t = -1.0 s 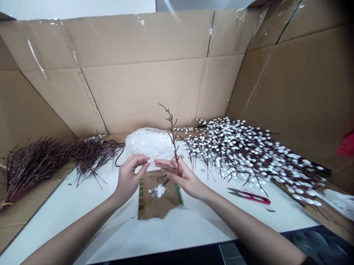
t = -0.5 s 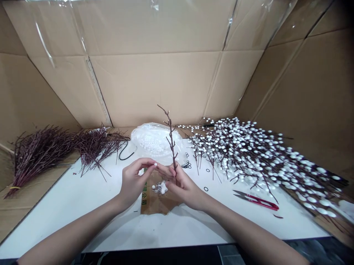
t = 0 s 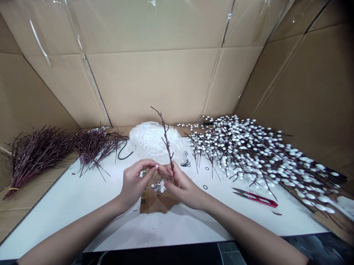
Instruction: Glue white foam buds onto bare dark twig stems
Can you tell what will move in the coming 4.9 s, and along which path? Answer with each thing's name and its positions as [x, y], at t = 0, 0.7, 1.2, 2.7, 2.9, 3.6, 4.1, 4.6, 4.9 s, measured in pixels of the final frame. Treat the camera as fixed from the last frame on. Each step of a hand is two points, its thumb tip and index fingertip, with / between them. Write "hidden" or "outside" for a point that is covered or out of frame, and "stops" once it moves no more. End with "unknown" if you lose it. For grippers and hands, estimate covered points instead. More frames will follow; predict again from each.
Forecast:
dark branching twig stem: [169, 151] [172, 147] [166, 151] [165, 155] stops
white foam bud: [157, 166] [153, 165] [152, 165] [156, 170] [157, 170] [162, 176] [164, 177] [161, 174] [158, 170]
left hand: [155, 169]/[156, 165] [154, 167]/[152, 163] [152, 166]/[152, 164] [156, 170]/[156, 168] [157, 171]/[157, 168] [163, 177]/[160, 174] [165, 180]/[161, 175] [162, 175]/[159, 173] [159, 172]/[158, 169]
right hand: [164, 181]/[171, 178] [175, 161]/[177, 170] [170, 165]/[169, 175] [170, 165]/[171, 170] [168, 167]/[171, 170] [165, 176]/[174, 176] [167, 177]/[173, 176] [168, 173]/[172, 174] [169, 167]/[170, 174]

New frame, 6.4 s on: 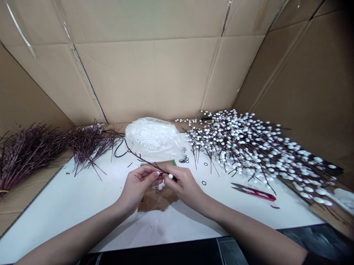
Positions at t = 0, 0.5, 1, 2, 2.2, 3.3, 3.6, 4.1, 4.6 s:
dark branching twig stem: [155, 166] [154, 169] [154, 169] [155, 169] [155, 169] [174, 145] [182, 143] [186, 140] [180, 144]
left hand: [159, 172]/[159, 173] [158, 173]/[159, 175] [160, 174]/[160, 176] [160, 175]/[160, 179] [160, 175]/[160, 179] [149, 147]/[154, 145] [153, 148]/[154, 148] [152, 153]/[154, 155] [161, 169]/[158, 167]
right hand: [165, 176]/[171, 185] [165, 178]/[171, 185] [166, 179]/[172, 185] [163, 178]/[164, 188] [162, 178]/[163, 188] [174, 155]/[168, 155] [174, 156]/[174, 157] [182, 149]/[176, 154] [164, 173]/[173, 168]

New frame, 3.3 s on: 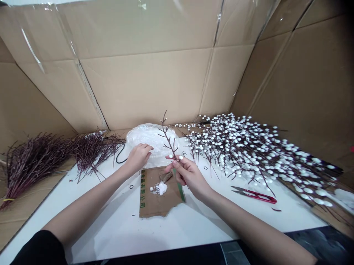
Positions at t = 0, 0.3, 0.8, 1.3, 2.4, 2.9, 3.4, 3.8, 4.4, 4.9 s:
dark branching twig stem: [173, 150] [180, 148] [184, 145] [178, 149] [177, 148] [179, 147] [176, 152] [173, 153] [152, 167] [154, 174]
white foam bud: hidden hidden hidden [160, 174] [162, 175] [162, 175] [162, 178] [154, 173] [149, 171] [152, 175]
left hand: [150, 152]/[154, 151] [153, 154]/[154, 153] [153, 159]/[154, 161] [161, 174]/[158, 172] [163, 187]/[172, 177] [159, 184]/[167, 169] [158, 179]/[165, 175] [154, 173]/[155, 174] [150, 170]/[151, 173] [153, 176]/[153, 179]
right hand: [173, 160]/[167, 160] [173, 161]/[173, 161] [181, 153]/[175, 159] [164, 177]/[172, 172] [164, 175]/[177, 175] [163, 176]/[177, 173] [164, 180]/[175, 174] [164, 178]/[174, 175] [156, 196]/[157, 193] [161, 178]/[158, 172]

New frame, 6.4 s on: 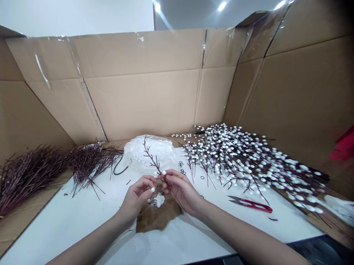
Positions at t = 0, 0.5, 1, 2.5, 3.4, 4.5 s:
dark branching twig stem: [160, 172] [159, 173] [158, 176] [164, 178] [162, 181] [162, 183]
right hand: [166, 177]/[165, 176] [163, 183]/[161, 169] [161, 187]/[158, 174] [162, 179]/[164, 185] [159, 183]/[165, 187] [158, 186]/[165, 190]

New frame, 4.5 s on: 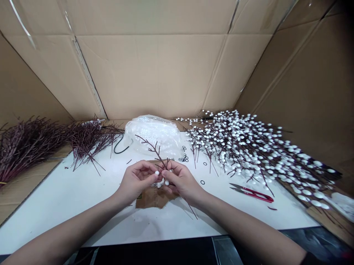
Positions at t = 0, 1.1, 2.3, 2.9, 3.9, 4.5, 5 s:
dark branching twig stem: [165, 166] [163, 169] [161, 171] [173, 168] [180, 160] [172, 165] [170, 168]
left hand: [159, 175]/[156, 173] [160, 177]/[156, 177] [159, 172]/[164, 167] [146, 151]/[149, 150] [149, 143]/[154, 143] [159, 169]/[160, 165] [160, 171]/[160, 170]
right hand: [161, 170]/[168, 173] [161, 171]/[169, 175] [161, 175]/[154, 167] [173, 158]/[175, 161] [175, 158]/[178, 162] [166, 166]/[174, 172] [163, 168]/[175, 174]

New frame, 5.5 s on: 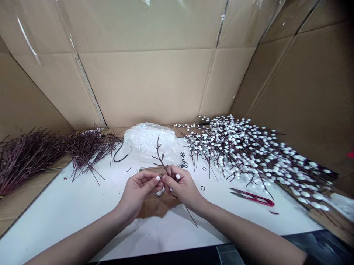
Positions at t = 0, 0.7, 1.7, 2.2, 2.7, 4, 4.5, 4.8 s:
white foam bud: [158, 178] [157, 177] [158, 179] [158, 179] [159, 180] [157, 179] [158, 176] [164, 169]
left hand: [159, 178]/[159, 178] [157, 177]/[159, 175] [158, 178]/[159, 177] [159, 180]/[159, 178] [160, 180]/[160, 179] [158, 180]/[157, 179] [158, 178]/[156, 178] [149, 161]/[150, 163]
right hand: [163, 176]/[174, 181] [164, 178]/[171, 185] [165, 176]/[174, 182] [164, 176]/[174, 181] [162, 176]/[173, 181] [160, 176]/[168, 184] [161, 173]/[168, 181] [168, 167]/[171, 175]

